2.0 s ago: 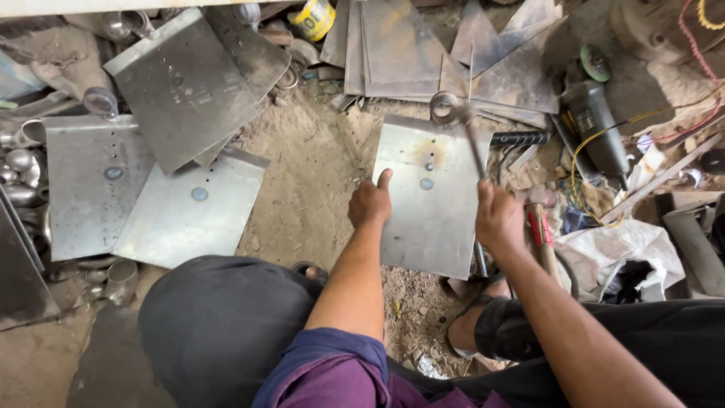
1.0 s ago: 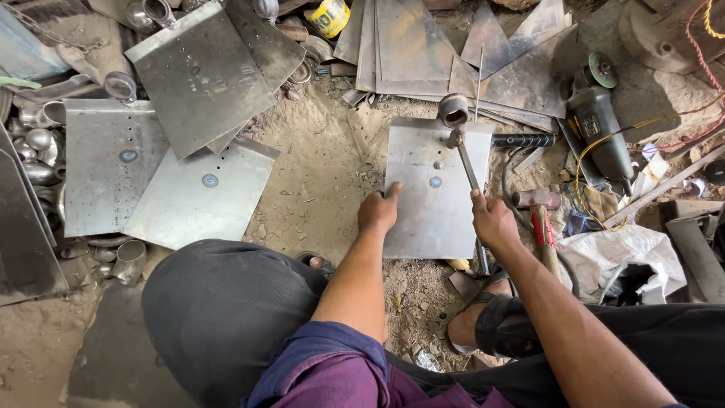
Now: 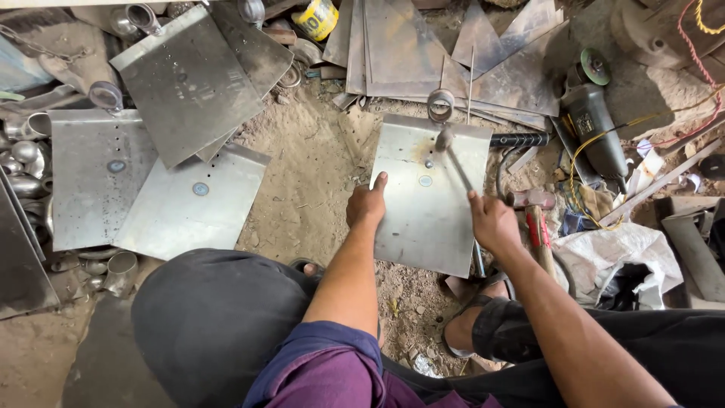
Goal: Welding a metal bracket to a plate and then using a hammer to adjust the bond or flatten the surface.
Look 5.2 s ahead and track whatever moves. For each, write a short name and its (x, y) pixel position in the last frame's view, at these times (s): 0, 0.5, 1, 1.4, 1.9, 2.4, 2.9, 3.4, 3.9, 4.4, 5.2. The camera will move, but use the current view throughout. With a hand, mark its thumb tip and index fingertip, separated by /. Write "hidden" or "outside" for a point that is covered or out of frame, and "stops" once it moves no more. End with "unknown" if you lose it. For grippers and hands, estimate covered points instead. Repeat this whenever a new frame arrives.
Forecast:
small metal-handled hammer: (459, 169) (450, 166) (452, 168) (449, 164) (449, 177) (452, 181) (457, 164) (442, 169) (459, 168) (519, 184) (620, 188)
right hand: (475, 188)/(481, 219) (471, 191)/(481, 225) (477, 190)/(485, 217) (474, 195)/(483, 217) (472, 196)/(485, 220) (475, 197)/(482, 229) (480, 189)/(487, 219) (474, 190)/(484, 223) (480, 190)/(486, 219) (467, 201)/(484, 218) (529, 205)/(532, 222)

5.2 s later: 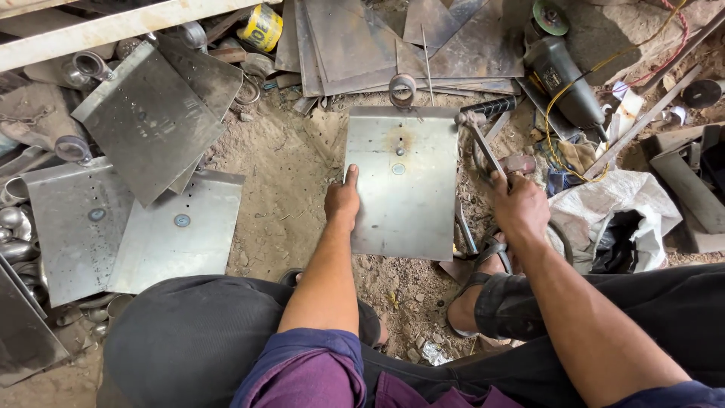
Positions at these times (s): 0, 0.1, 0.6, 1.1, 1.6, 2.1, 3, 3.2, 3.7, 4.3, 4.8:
steel plate with welded ring bracket: (401, 181) (400, 182) (397, 184) (400, 184) (397, 176) (400, 177) (405, 185) (408, 183) (413, 197) (416, 197) (419, 195)
small metal-handled hammer: (486, 148) (490, 159) (497, 201) (478, 198) (478, 198) (478, 198) hidden hidden hidden hidden hidden
flat steel chisel: (466, 231) (466, 231) (466, 231) (469, 214) (472, 195) (475, 174) (445, 141) (448, 146) (443, 149) stops
left hand: (354, 166)/(351, 191) (354, 166)/(353, 191) (351, 165)/(345, 189) (352, 166)/(345, 187) (349, 169)/(346, 187) (352, 170)/(349, 188) (356, 169)/(352, 192) (361, 165)/(360, 189) (368, 169)/(364, 193) stops
right hand: (497, 175)/(505, 192) (501, 181)/(510, 193) (505, 220)/(515, 216) (456, 233)/(453, 226) (464, 239)/(464, 232) (482, 181)/(486, 171) (452, 157)/(457, 136) (455, 162)/(462, 141) (451, 166)/(454, 145) (450, 170)/(449, 153) (448, 167)/(448, 151)

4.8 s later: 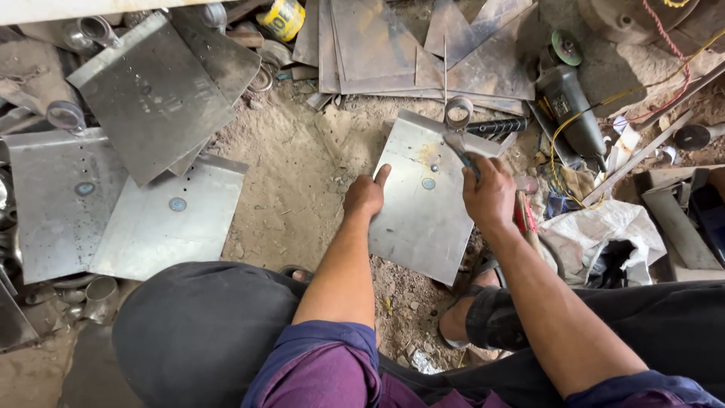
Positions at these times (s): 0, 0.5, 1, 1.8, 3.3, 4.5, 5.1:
flat steel chisel: (463, 155) (459, 167) (462, 158) (463, 161) (461, 135) stops
right hand: (467, 172)/(468, 156) (465, 178)/(467, 165) (469, 178)/(471, 156) (473, 174)/(462, 160) (469, 152)/(469, 141) (467, 149)/(468, 146) (469, 151)/(467, 154)

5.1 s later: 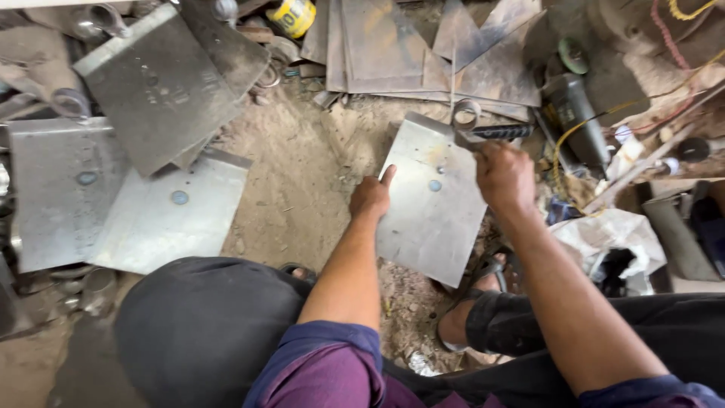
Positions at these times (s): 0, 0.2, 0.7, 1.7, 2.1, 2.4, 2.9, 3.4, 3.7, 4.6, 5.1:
flat steel chisel: (471, 144) (468, 154) (476, 162) (489, 169) (454, 160) (456, 153) (466, 161) (468, 142) (474, 139) (480, 168) (446, 152)
right hand: (478, 157)/(476, 160) (473, 160)/(473, 156) (477, 175)/(482, 162) (498, 171)/(516, 177) (461, 162)/(480, 172) (467, 161)/(476, 172) (474, 171)/(475, 158) (474, 163)/(476, 149) (479, 162)/(481, 155) (493, 177)/(497, 174) (458, 159)/(469, 158)

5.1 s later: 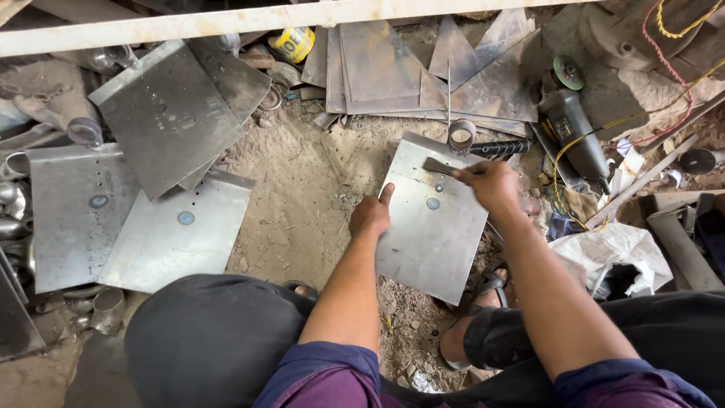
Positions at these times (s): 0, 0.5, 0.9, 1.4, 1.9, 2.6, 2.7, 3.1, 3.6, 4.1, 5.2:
steel plate with welded ring bracket: (434, 216) (436, 217) (436, 217) (437, 217) (437, 217) (435, 219) (436, 217) (433, 215) (433, 199) (419, 199) (370, 187)
flat steel chisel: (445, 169) (441, 179) (448, 177) (465, 199) (462, 203) (512, 188) (541, 188) (501, 229) (480, 249) (462, 266) (462, 266)
left hand: (391, 185)/(379, 209) (393, 184)/(378, 209) (394, 184)/(379, 207) (395, 185)/(381, 210) (392, 187)/(379, 210) (396, 186)/(382, 209) (392, 186)/(380, 208) (390, 183)/(379, 207) (409, 195)/(415, 220) (403, 198)/(421, 229) (383, 197)/(413, 219)
right hand: (457, 176)/(469, 174) (455, 186)/(466, 184) (464, 184)/(476, 184) (484, 207)/(498, 206) (475, 212)/(491, 208) (529, 200)/(535, 202) (546, 201)/(553, 201) (503, 244)/(507, 220) (470, 276)/(466, 247) (461, 238)/(465, 229) (450, 172)/(455, 166)

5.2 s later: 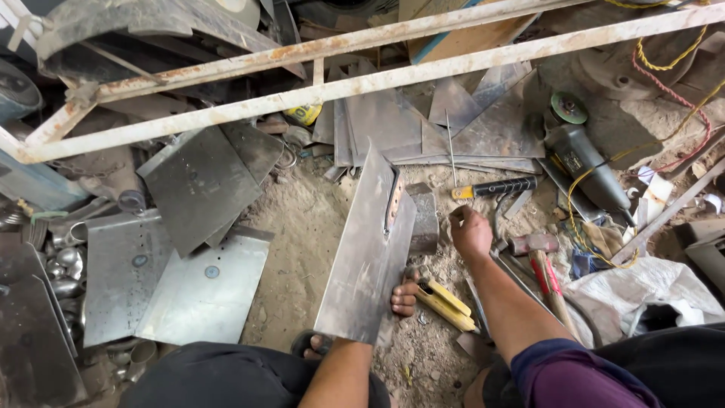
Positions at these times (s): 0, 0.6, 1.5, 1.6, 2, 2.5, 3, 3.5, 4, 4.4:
steel plate with welded ring bracket: (365, 244) (375, 250) (400, 246) (406, 250) (418, 249) (435, 270) (434, 267) (436, 271) (440, 269) (421, 273)
left hand: (380, 253)/(410, 276) (382, 265)/(411, 286) (397, 269)/(411, 292) (401, 263)/(413, 293) (404, 264)/(421, 283) (413, 265)/(418, 283) (411, 261)/(412, 278) (411, 262)/(412, 280) (403, 261)/(402, 273) (387, 264)/(381, 274)
right hand: (454, 219)/(459, 212) (428, 190)/(431, 188) (431, 206)/(430, 205) (436, 205)/(431, 209) (448, 200)/(439, 210) (469, 199)/(456, 216) (481, 195)/(458, 209) (492, 193)/(450, 200) (480, 210)/(457, 210) (464, 217)/(445, 214)

